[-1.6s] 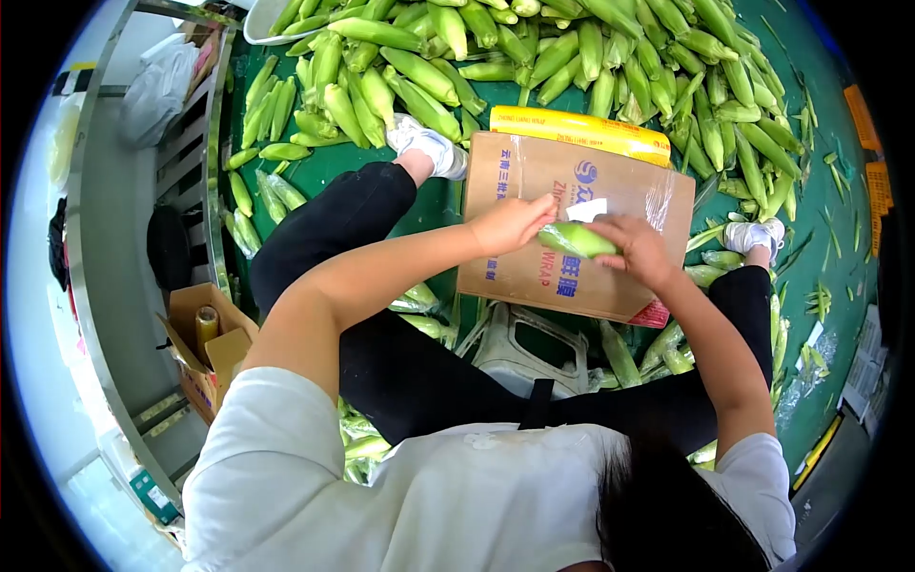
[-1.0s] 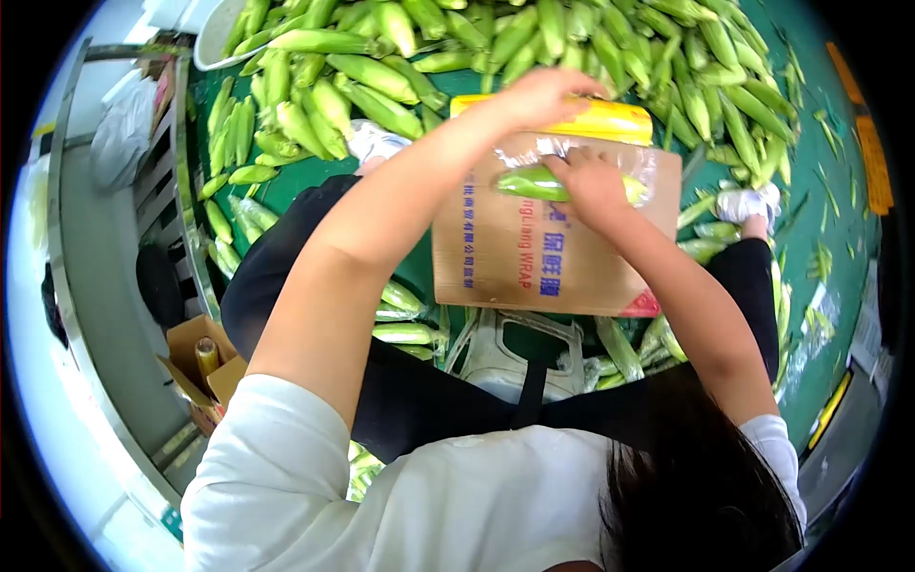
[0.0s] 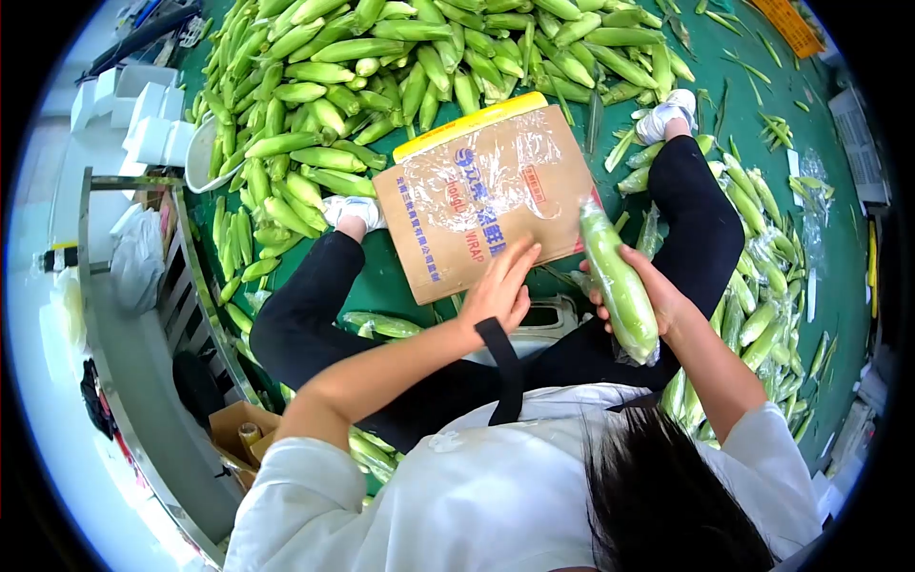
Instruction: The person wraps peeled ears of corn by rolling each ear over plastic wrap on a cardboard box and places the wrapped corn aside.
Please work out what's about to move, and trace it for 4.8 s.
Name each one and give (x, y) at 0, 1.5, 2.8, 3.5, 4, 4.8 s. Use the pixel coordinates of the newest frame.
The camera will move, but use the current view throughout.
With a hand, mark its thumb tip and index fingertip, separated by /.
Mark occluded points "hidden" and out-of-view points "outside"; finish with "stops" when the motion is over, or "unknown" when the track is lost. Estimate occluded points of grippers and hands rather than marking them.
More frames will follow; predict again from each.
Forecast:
green ear of corn: (340, 182) (460, 118) (497, 210) (479, 169) (526, 359) (588, 255)
left hand: (532, 296)/(549, 259) (454, 140)/(432, 112) (462, 205)/(460, 204) (488, 118)/(497, 110) (542, 204)/(554, 181) (483, 243)/(506, 227)
right hand: (619, 249)/(581, 277) (554, 149)/(575, 143) (513, 221)/(484, 191) (477, 184)/(458, 151) (547, 378)/(521, 361) (635, 302)/(633, 235)

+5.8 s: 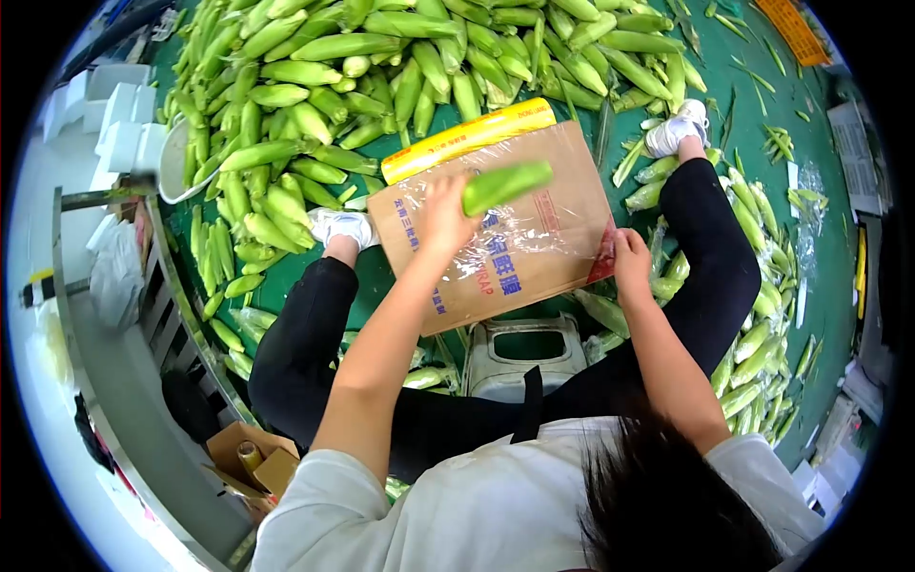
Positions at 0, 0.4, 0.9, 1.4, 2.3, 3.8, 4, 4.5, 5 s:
green ear of corn: (503, 186) (485, 212) (509, 258) (487, 173) (618, 443) hidden hidden hidden hidden
green ear of corn: hidden hidden hidden hidden hidden (498, 176) (505, 190) (464, 199) (490, 249)
left hand: (476, 213)/(469, 178) (478, 276)/(484, 251) (453, 272)/(446, 268) (398, 124)/(375, 106) (541, 336)/(563, 319) (461, 208)/(452, 173) (462, 225)/(470, 183) (449, 244)/(445, 233) (454, 254)/(457, 238)
right hand: (610, 229)/(608, 233) (509, 221)/(506, 182) (541, 263)/(510, 237) (477, 188)/(475, 158) (639, 452)/(588, 420) (576, 203)/(587, 203) (578, 185)/(581, 187) (503, 212)/(472, 178) (508, 222)/(504, 191)

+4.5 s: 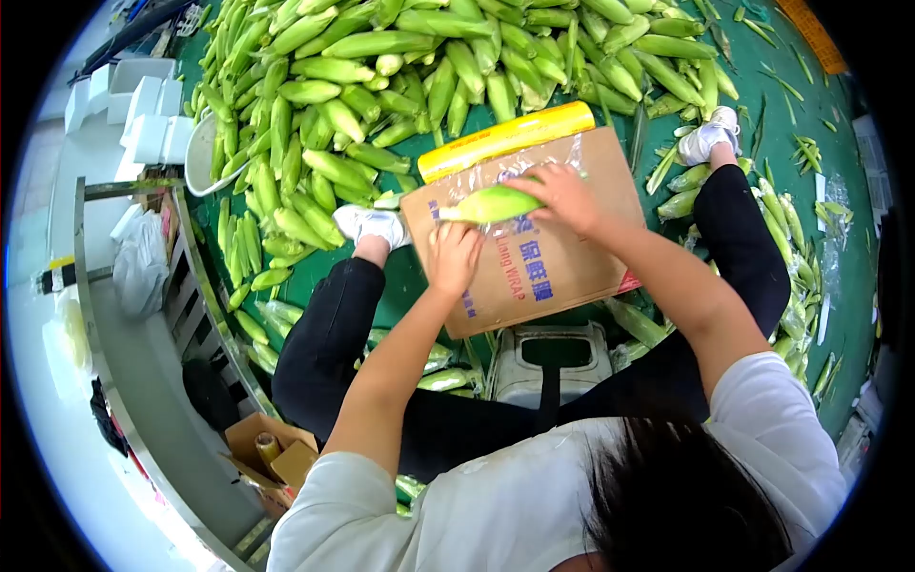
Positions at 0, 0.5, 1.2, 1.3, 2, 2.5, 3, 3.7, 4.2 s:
green ear of corn: (499, 203) (524, 255) (539, 289) (548, 384) (608, 399) hidden hidden hidden hidden
green ear of corn: hidden hidden hidden hidden hidden hidden (474, 140) (515, 207) (524, 241)
left hand: (483, 248)/(479, 237) (487, 258)/(490, 242) (570, 228)/(590, 205) (569, 233)/(591, 207) (549, 360)/(565, 345) (358, 173)/(353, 185) (466, 173)/(442, 145) (481, 261)/(476, 247) (489, 230)/(483, 211)
right hand: (538, 218)/(508, 182) (543, 228)/(540, 196) (559, 319)/(523, 300) (569, 394)/(529, 382) (612, 427)/(589, 381) (798, 381)/(811, 383) (614, 228)/(626, 234) (540, 226)/(509, 194) (538, 218)/(534, 198)

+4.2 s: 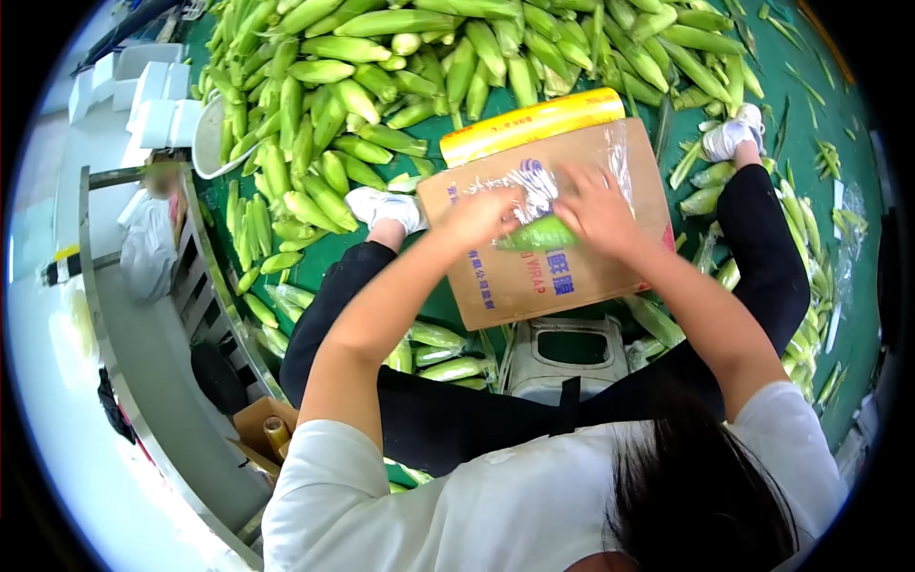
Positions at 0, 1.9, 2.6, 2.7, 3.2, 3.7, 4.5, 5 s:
green ear of corn: hidden hidden (553, 188) (562, 191) (522, 186) (542, 214) (587, 415) (636, 376)
left hand: (511, 220)/(505, 200) (347, 193)/(330, 207) (528, 220)/(530, 171) (532, 221)/(538, 172) (500, 225)/(495, 217) (504, 209)/(497, 173) (600, 233)/(624, 212) (573, 363)/(589, 337)
right hand: (564, 210)/(560, 189) (838, 339)/(852, 329) (643, 205)/(646, 208) (625, 193)/(630, 195) (550, 206)/(531, 164) (547, 182)/(556, 148) (594, 435)/(579, 399) (621, 388)/(609, 356)

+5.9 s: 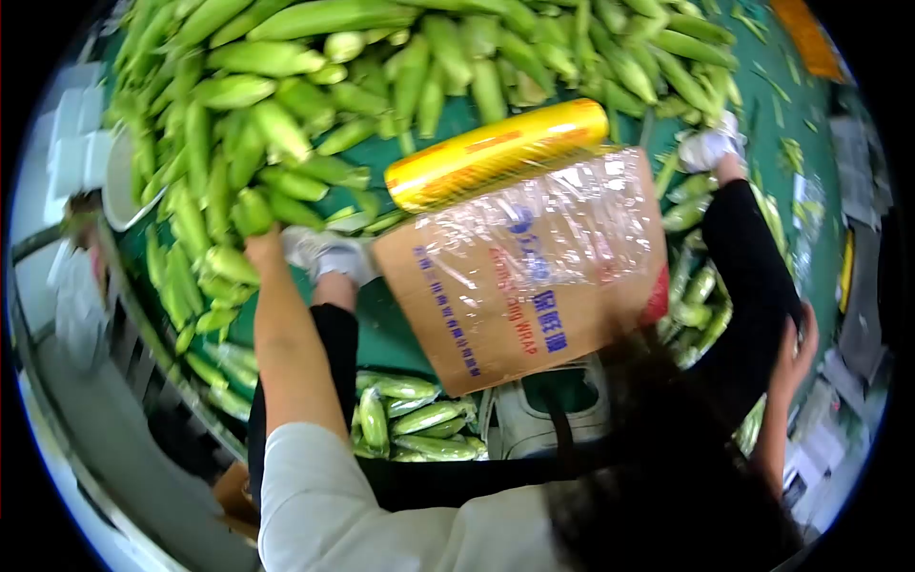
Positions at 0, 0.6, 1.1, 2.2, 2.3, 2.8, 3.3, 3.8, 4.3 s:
green ear of corn: (253, 212) (573, 228) (548, 270) (550, 285) (557, 315) (700, 461) (657, 458) hidden hidden
left hand: (276, 222)/(253, 232) (532, 253)/(520, 212) (518, 321)/(518, 295) (585, 227)/(595, 203) (592, 254)/(608, 231) (605, 343)/(618, 318) (628, 437)/(642, 423) (234, 188)/(217, 197) (491, 259)/(466, 228)
right hand: (792, 322)/(806, 304) (640, 256)/(640, 259) (558, 280)/(549, 243) (546, 321)/(524, 282) (558, 353)/(535, 315) (712, 455)/(683, 447) (663, 492)/(657, 452) (798, 383)/(818, 372) (654, 271)/(673, 252)

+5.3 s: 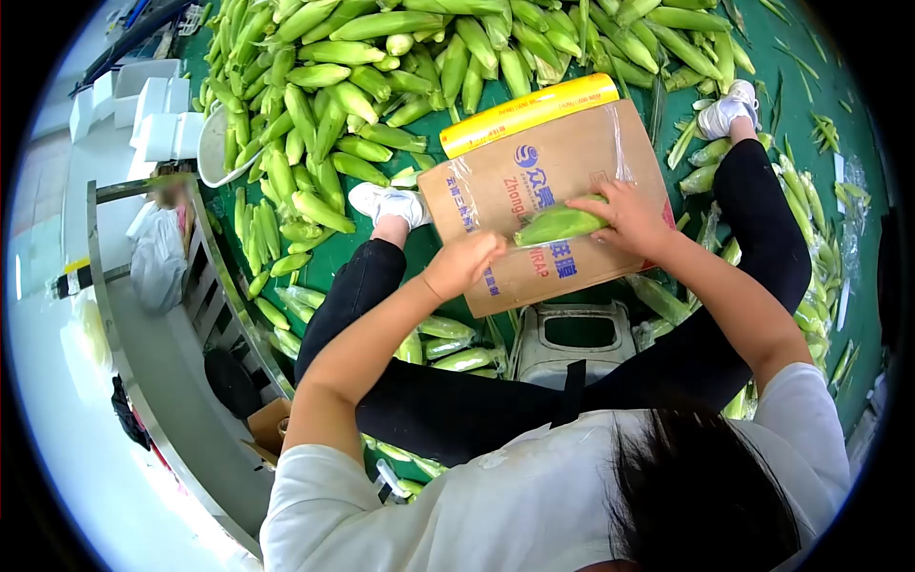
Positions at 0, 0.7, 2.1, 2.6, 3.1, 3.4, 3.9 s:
green ear of corn: (565, 223) (553, 187) hidden hidden hidden hidden hidden
green ear of corn: (323, 212) (323, 212) (306, 203) (349, 116) (534, 136) (519, 137) (567, 264)
left hand: (499, 251)/(498, 247) (575, 141)/(584, 126) (324, 203)/(317, 213) (375, 137)/(342, 137) (536, 160)/(537, 121) (505, 202)/(500, 188) (521, 261)/(521, 256)
right hand: (594, 235)/(569, 205) (553, 212)/(536, 179) (832, 317)/(854, 303) (631, 138)/(643, 135) (556, 137)/(559, 125) (545, 155)/(510, 121) (589, 268)/(562, 243)

